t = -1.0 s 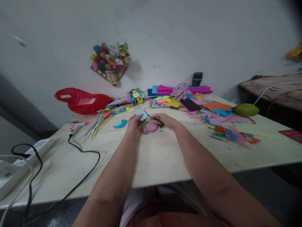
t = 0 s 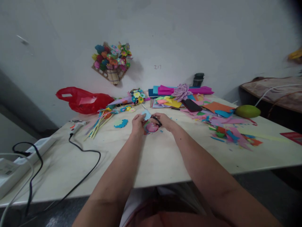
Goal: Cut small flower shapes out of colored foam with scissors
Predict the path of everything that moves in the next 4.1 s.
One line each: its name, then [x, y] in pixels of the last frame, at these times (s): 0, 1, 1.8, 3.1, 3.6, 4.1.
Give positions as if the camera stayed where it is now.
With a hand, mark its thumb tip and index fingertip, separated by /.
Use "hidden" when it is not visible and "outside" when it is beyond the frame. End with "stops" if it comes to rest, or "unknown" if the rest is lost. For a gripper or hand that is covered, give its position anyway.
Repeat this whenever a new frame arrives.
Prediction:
black-handled scissors: [154, 118] [153, 118] [153, 117] [159, 114] stops
light blue foam flower: [147, 115] [148, 114] [147, 115] [153, 122] [150, 118] [148, 114]
left hand: [146, 114]/[142, 118] [147, 114]/[144, 117] [146, 114]/[142, 117] [153, 121]/[149, 122] [151, 120]/[149, 120] [148, 116]/[146, 117]
right hand: [149, 120]/[150, 119] [148, 118]/[150, 119] [147, 120]/[149, 119] [154, 117]/[155, 112] stops

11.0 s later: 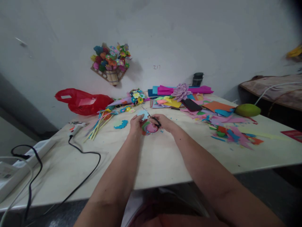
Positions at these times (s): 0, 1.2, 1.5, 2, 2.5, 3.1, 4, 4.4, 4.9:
black-handled scissors: [152, 118] [152, 118] [153, 118] [152, 118] [154, 117] [157, 116] stops
light blue foam flower: [143, 115] [146, 115] [146, 115] [145, 116] [145, 116] [148, 117] [151, 119] [149, 117] [145, 115]
left hand: [145, 115]/[142, 115] [146, 115]/[142, 119] [146, 115]/[141, 119] [146, 115]/[141, 118] [146, 116]/[141, 118] [148, 117]/[144, 120] [152, 120]/[148, 122] [150, 118]/[147, 120] [146, 115]/[143, 118]

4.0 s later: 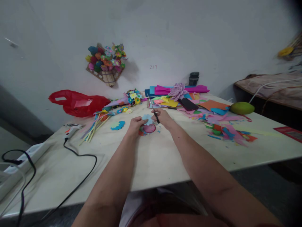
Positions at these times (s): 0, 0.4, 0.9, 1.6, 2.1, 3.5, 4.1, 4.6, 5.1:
black-handled scissors: [155, 115] [153, 115] [153, 116] [150, 119] stops
light blue foam flower: [148, 119] [146, 117] [142, 115] [139, 114] stops
left hand: [148, 120]/[145, 122] [147, 119]/[144, 121] [143, 116]/[140, 118] [141, 115]/[137, 118] stops
right hand: [152, 118]/[152, 113] [151, 119]/[150, 114] [147, 117]/[150, 119] [146, 122]/[150, 124] [145, 122]/[149, 125] [145, 122]/[149, 125] [145, 122]/[150, 125] stops

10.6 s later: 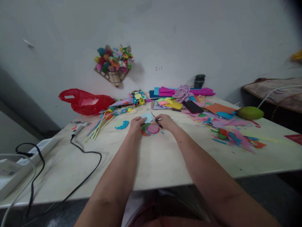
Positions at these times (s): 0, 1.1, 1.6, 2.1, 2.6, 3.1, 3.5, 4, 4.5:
black-handled scissors: [156, 120] [161, 121] [163, 122] [163, 122] [161, 120] [161, 120] [160, 117] stops
light blue foam flower: [148, 117] [151, 118] [157, 116] hidden hidden hidden hidden hidden hidden
left hand: [148, 118]/[143, 121] [151, 118]/[146, 122] [154, 120]/[149, 123] [153, 119]/[151, 122] [151, 118]/[148, 121] [150, 119]/[148, 118] [148, 116]/[146, 118] [149, 117]/[148, 119] [151, 119]/[150, 121]
right hand: [153, 123]/[155, 121] [161, 115]/[162, 118] [160, 113]/[161, 115] unknown

